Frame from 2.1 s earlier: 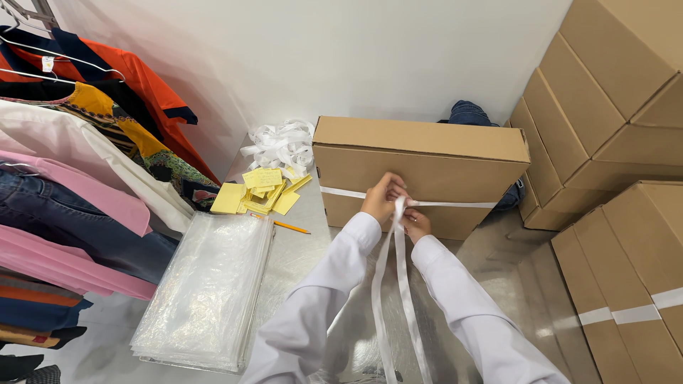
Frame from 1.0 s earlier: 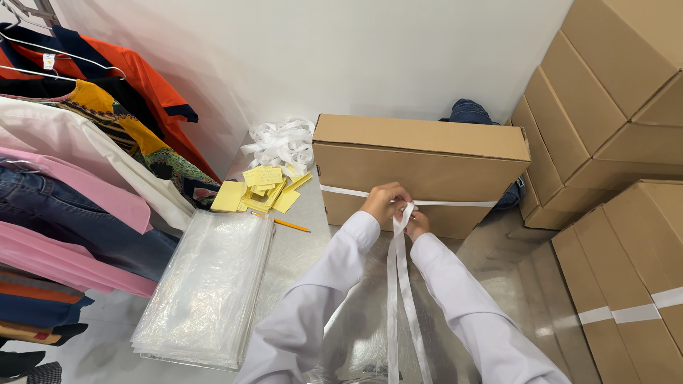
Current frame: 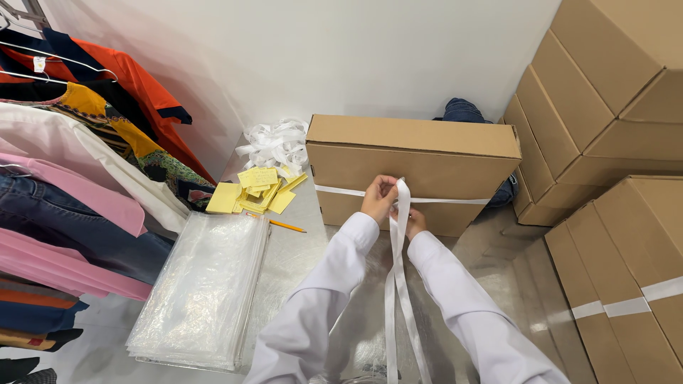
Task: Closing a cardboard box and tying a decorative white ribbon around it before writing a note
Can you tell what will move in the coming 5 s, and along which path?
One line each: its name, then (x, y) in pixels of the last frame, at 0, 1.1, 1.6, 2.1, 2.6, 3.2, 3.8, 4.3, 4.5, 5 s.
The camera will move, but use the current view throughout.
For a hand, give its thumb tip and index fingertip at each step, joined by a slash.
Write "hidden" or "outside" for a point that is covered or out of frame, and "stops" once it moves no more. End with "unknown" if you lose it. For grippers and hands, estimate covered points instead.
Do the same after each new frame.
left hand: (399, 186)/(396, 181) (400, 202)/(404, 202) (399, 189)/(397, 188) (406, 196)/(411, 195) (388, 217)/(388, 217) (373, 209)/(383, 208) (396, 197)/(396, 191) (400, 188)/(403, 182) (395, 193)/(396, 185) (419, 201)/(415, 192)

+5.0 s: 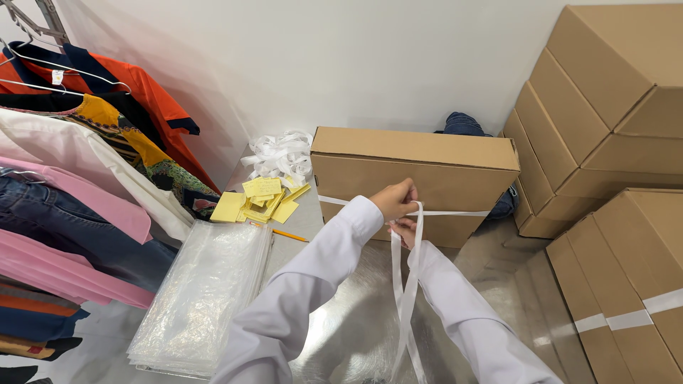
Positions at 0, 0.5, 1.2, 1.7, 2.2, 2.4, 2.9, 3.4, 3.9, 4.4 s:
brown cardboard box: (413, 183) (413, 183) (413, 183) (405, 181) (407, 185) (406, 186) (406, 190) (406, 192) (405, 196) (384, 174)
long white ribbon: (410, 218) (404, 215) (398, 209) (399, 208) (402, 209) (400, 211) (400, 215) (400, 218) (408, 223) (381, 210)
left hand: (417, 210)/(413, 200) (404, 208)/(414, 189) (403, 155)/(414, 151) (406, 130)/(410, 132) (402, 138)/(408, 140) (402, 140)/(398, 135) (403, 149)/(400, 146) (403, 148)/(406, 137) (408, 203)/(404, 155) (374, 179)/(357, 133)
right hand: (387, 220)/(390, 221) (387, 219)/(391, 220) (389, 223)/(392, 224) (390, 225)/(389, 228) (393, 220)/(391, 226) (390, 221)/(387, 228) (394, 225)/(391, 226) (391, 234)/(390, 233) (404, 248)/(403, 246) (427, 251)/(417, 245)

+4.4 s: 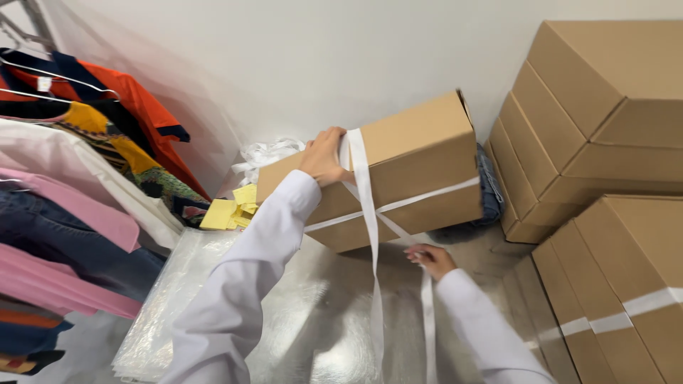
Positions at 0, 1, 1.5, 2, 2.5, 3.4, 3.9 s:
brown cardboard box: (374, 176) (411, 229) (399, 296) (394, 268) (391, 278) (392, 271) (392, 271)
long white ribbon: (371, 212) (305, 254) (317, 280) (381, 246) (391, 262) (408, 274) (399, 277)
left hand: (363, 181)/(347, 137) (316, 267)/(317, 199) (312, 308)/(327, 239) (364, 325)/(368, 291) (380, 331)/(387, 323) (393, 321)/(387, 306) (400, 276)/(400, 273)
right hand: (418, 253)/(408, 248) (441, 228)/(436, 220) (422, 190)/(427, 184) (394, 188)/(397, 183) (389, 235)/(391, 231) (404, 280)/(408, 280) (394, 282)/(395, 282)

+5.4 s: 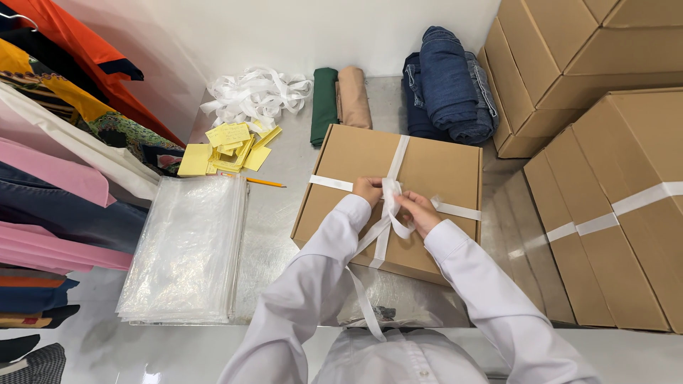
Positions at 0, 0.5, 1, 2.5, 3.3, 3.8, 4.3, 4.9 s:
long white ribbon: (390, 197) (392, 190) (392, 187) (391, 181) (384, 186) (387, 186) (388, 188) (393, 185)
left hand: (395, 186)/(393, 181) (396, 187)/(393, 181) (395, 182)/(393, 181) (392, 185)/(391, 189) (381, 188)/(381, 187) (387, 188)/(386, 188) (381, 191)/(380, 191) (384, 182)/(381, 187)
right hand: (394, 196)/(394, 198) (458, 147)/(449, 156) (466, 153)/(481, 148) (381, 161)/(383, 152) (392, 191)/(387, 173) (383, 177)/(372, 160) (402, 179)/(401, 175) (459, 172)/(447, 177)

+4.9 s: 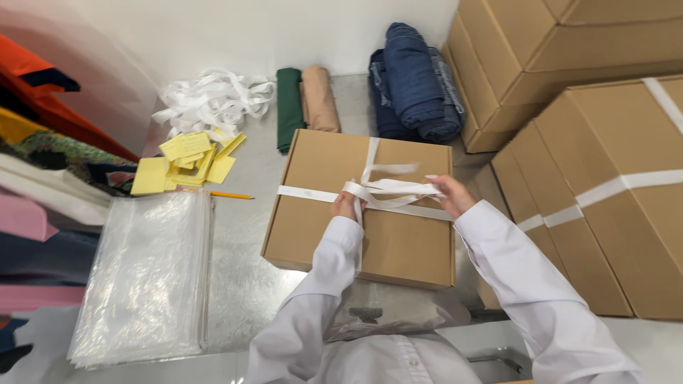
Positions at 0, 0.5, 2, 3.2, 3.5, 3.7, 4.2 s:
long white ribbon: (365, 193) (364, 199) (362, 203) (358, 205) stops
left hand: (356, 189)/(353, 194) (357, 187)/(351, 194) (283, 185)/(317, 194) (315, 202)/(316, 205) (320, 185)/(318, 188) (292, 169)/(292, 168) (324, 190)/(324, 183)
right hand: (430, 177)/(418, 183) (432, 203)/(433, 189) (395, 207)/(396, 202) (391, 218)/(362, 198) (388, 223)/(357, 208) (388, 228)/(357, 209) (384, 223)/(356, 208)

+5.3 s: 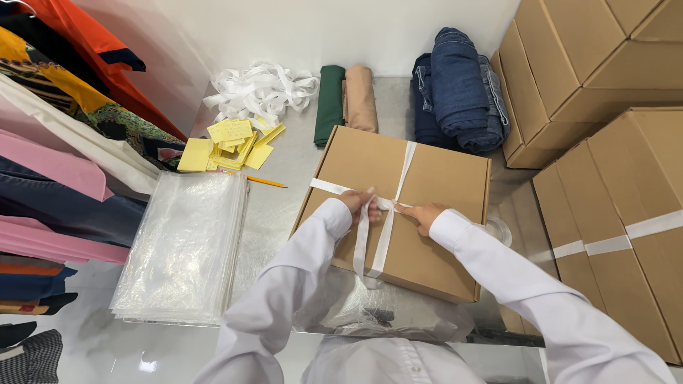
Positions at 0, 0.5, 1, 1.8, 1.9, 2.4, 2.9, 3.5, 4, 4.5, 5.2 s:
long white ribbon: (386, 205) (387, 203) (396, 204) (404, 201) (405, 200) (404, 194) (403, 196) stops
left hand: (376, 189)/(378, 199) (381, 175)/(382, 172) (399, 189)/(406, 189) (397, 194)/(403, 186) (396, 195)/(403, 188) (405, 194)/(404, 186) (402, 200)/(397, 185) (401, 205)/(400, 175) (403, 205)/(399, 182) (402, 202)/(396, 190) (400, 204)/(391, 178)
right hand: (421, 228)/(394, 207) (419, 227)/(393, 206) (423, 227)/(397, 208) (431, 177)/(418, 180) (426, 173)/(422, 172) (406, 182)/(416, 170) (401, 191)/(407, 182) (394, 197)/(400, 188) (401, 204)/(398, 193) (401, 201)/(405, 186) (401, 197)/(404, 190)

